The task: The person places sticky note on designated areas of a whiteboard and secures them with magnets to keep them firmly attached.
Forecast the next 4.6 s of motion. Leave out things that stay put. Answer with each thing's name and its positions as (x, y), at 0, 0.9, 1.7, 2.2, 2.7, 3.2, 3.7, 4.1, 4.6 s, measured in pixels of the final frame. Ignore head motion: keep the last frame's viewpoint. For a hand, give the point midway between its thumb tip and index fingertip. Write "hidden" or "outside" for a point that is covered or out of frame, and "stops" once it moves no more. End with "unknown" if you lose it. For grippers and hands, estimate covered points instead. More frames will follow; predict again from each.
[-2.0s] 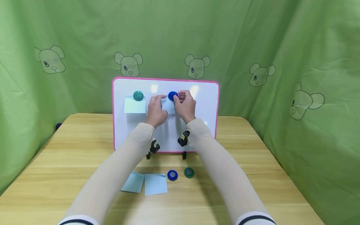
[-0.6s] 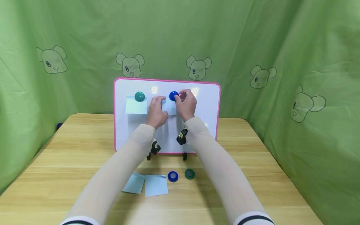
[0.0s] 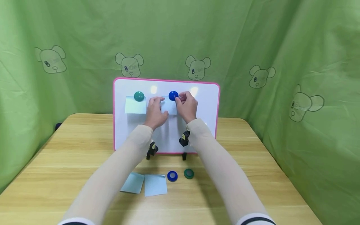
light blue sticky note: (133, 183) (133, 183) (133, 183) (133, 183) (133, 183) (132, 182) (132, 182) (132, 177) (133, 170)
round green magnet: (189, 173) (189, 173) (189, 173) (189, 173) (189, 173) (189, 173) (191, 171) (192, 166) (190, 165)
left hand: (175, 105) (169, 118) (157, 148) (150, 156) (145, 167) (142, 174) (140, 178) (139, 171) (140, 165)
right hand: (187, 97) (191, 112) (199, 132) (200, 141) (198, 152) (196, 167) stops

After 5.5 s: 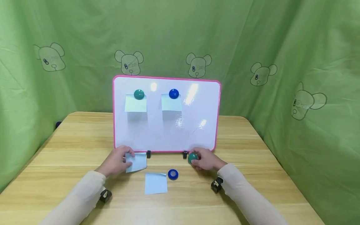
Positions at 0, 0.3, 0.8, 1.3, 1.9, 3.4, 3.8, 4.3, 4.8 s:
light blue sticky note: (136, 162) (137, 159) (145, 153) (154, 146) (167, 140) (182, 128) (188, 125) (194, 118) (197, 112)
round green magnet: (193, 159) (193, 157) (195, 152) (195, 147) (194, 141) (194, 129) (197, 125) (200, 118) (204, 111)
left hand: (143, 159) (145, 154) (152, 149) (160, 143) (173, 137) (188, 126) (192, 123) (198, 118) (200, 114)
right hand: (198, 159) (199, 156) (200, 152) (200, 147) (200, 140) (202, 127) (205, 122) (209, 116) (213, 109)

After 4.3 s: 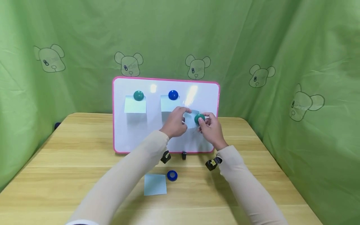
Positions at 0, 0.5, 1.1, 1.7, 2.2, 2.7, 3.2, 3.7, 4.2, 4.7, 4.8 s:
light blue sticky note: (193, 119) (197, 113) (198, 108) (199, 108) stops
round green magnet: (200, 119) (203, 112) (204, 107) (203, 103) (201, 100) stops
left hand: (197, 119) (199, 115) (202, 109) (203, 109) (203, 107) (204, 109) (204, 110) (204, 109) (204, 110) (202, 118) (202, 121)
right hand: (208, 117) (212, 110) (215, 106) (214, 102) (214, 100) (213, 98) (213, 99) (214, 99) (214, 100) (214, 105) (213, 107)

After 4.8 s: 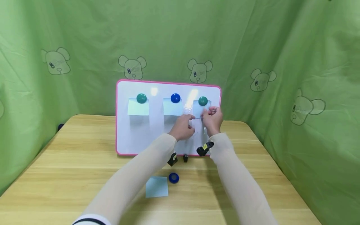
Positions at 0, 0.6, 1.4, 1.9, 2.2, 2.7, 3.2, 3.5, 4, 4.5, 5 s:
light blue sticky note: (157, 187) (157, 187) (157, 187) (157, 180) (158, 181) (155, 172) (151, 167) (149, 162) (145, 155) (141, 149) (138, 146)
round blue magnet: (174, 178) (174, 178) (174, 178) (174, 178) (174, 178) (174, 181) (177, 178) (179, 172) (182, 164) (184, 150) (180, 141)
left hand: (204, 123) (190, 137) (168, 169) (161, 179) (159, 177) (157, 168) (155, 164) (151, 161) (148, 154) (144, 149) (141, 143)
right hand: (215, 109) (213, 122) (196, 153) (186, 170) (185, 176) (184, 177) (187, 177) (187, 173) (187, 167) (190, 149) (187, 140)

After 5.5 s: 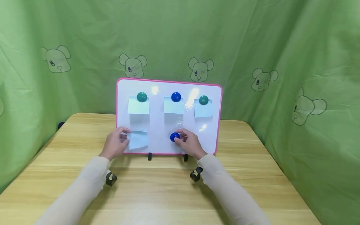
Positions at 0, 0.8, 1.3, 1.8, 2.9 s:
round blue magnet: (175, 137) (165, 133) (159, 131) (152, 130) (140, 127)
right hand: (183, 136) (175, 134) (169, 131) (163, 130) (151, 127)

